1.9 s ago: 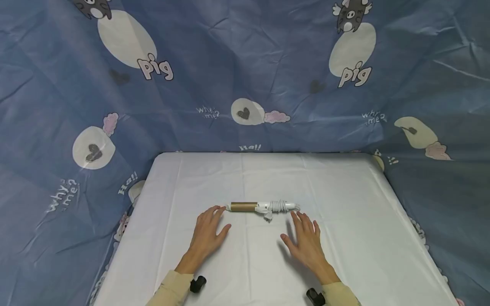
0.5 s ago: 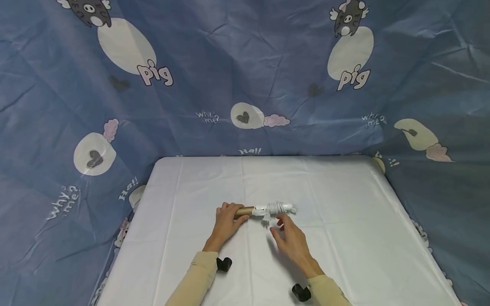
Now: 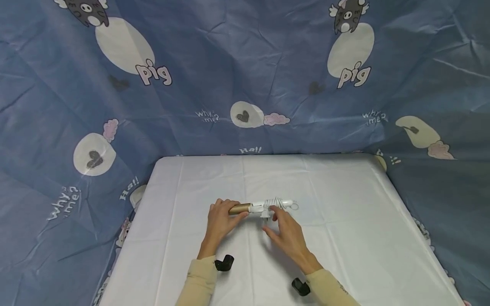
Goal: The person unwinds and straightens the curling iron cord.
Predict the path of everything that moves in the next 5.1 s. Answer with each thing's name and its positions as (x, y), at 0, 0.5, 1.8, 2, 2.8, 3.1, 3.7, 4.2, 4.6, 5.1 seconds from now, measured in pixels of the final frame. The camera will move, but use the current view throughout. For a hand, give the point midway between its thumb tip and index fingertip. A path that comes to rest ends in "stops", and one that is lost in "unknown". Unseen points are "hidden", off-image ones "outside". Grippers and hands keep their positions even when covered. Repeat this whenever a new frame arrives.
right hand: (261, 218) (260, 213) (266, 197) (267, 196) (265, 193) (268, 193) (269, 193) (267, 198) (268, 208) (265, 211)

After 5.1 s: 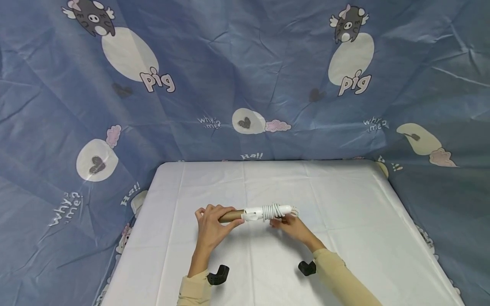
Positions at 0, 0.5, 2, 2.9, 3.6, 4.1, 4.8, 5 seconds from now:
white and gold curling iron with cord: (251, 213) (251, 213) (248, 209) (252, 215) (251, 216) (248, 220) (251, 225) (252, 228)
left hand: (235, 216) (235, 216) (231, 213) (236, 217) (234, 218) (232, 221) (235, 227) (236, 229)
right hand: (266, 217) (263, 229) (261, 231) (264, 233) (269, 223) (269, 212) (269, 202) (270, 204)

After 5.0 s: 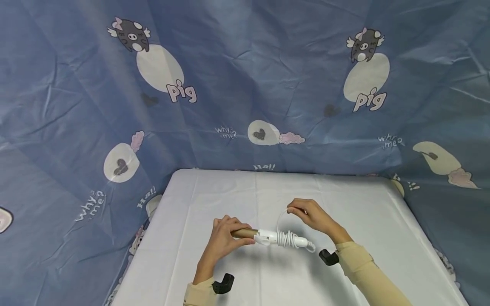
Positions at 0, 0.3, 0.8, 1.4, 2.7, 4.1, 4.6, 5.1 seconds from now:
white and gold curling iron with cord: (264, 236) (266, 238) (266, 234) (264, 224) (258, 216) (257, 216) (259, 219) (262, 224)
left hand: (248, 236) (250, 237) (250, 234) (248, 225) (242, 218) (241, 218) (243, 221) (246, 224)
right hand: (283, 213) (286, 214) (282, 219) (281, 230) (278, 260) (273, 242) (264, 228) (268, 233)

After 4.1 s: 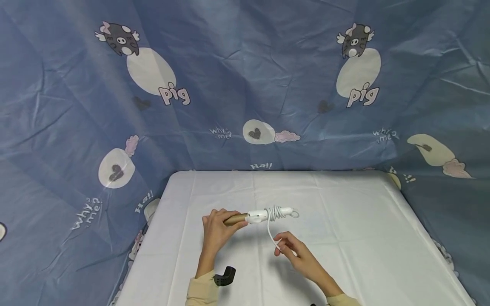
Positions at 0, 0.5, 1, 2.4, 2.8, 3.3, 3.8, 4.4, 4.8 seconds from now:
white and gold curling iron with cord: (255, 216) (257, 219) (260, 223) (261, 228) (264, 231) (261, 229) (259, 221) (253, 214) (253, 214)
left hand: (239, 218) (241, 221) (244, 224) (245, 230) (247, 232) (245, 229) (244, 224) (237, 217) (237, 217)
right hand: (272, 241) (262, 227) (266, 232) (281, 214) (283, 207) (279, 206) (274, 214) (271, 228) (272, 238)

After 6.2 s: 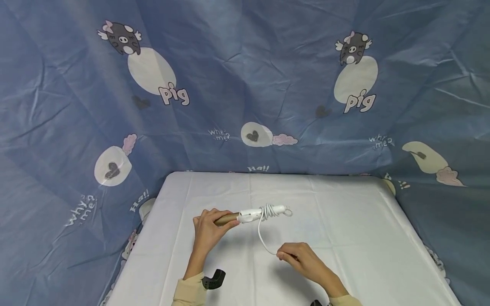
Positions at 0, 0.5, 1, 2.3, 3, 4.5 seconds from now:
white and gold curling iron with cord: (247, 215) (249, 217) (247, 220) (250, 227) stops
left hand: (231, 218) (232, 220) (231, 221) (235, 228) stops
right hand: (273, 258) (274, 258) (275, 249) (282, 218) (283, 200) (276, 211)

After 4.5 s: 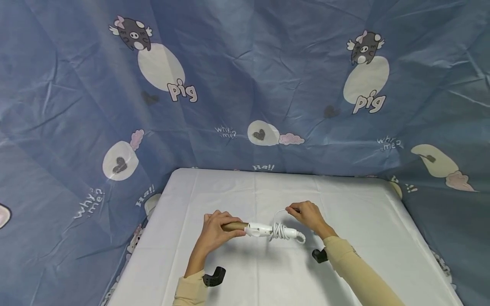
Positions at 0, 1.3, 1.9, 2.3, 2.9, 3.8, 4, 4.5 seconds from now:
white and gold curling iron with cord: (256, 229) (253, 220) (253, 218) (253, 218) (257, 221) (255, 225) (255, 226) (255, 230)
left hand: (239, 229) (236, 221) (236, 219) (237, 219) (239, 221) (238, 225) (238, 227) (238, 230)
right hand: (282, 211) (270, 240) (266, 245) (262, 233) (265, 239) (267, 231) (269, 226) (273, 217)

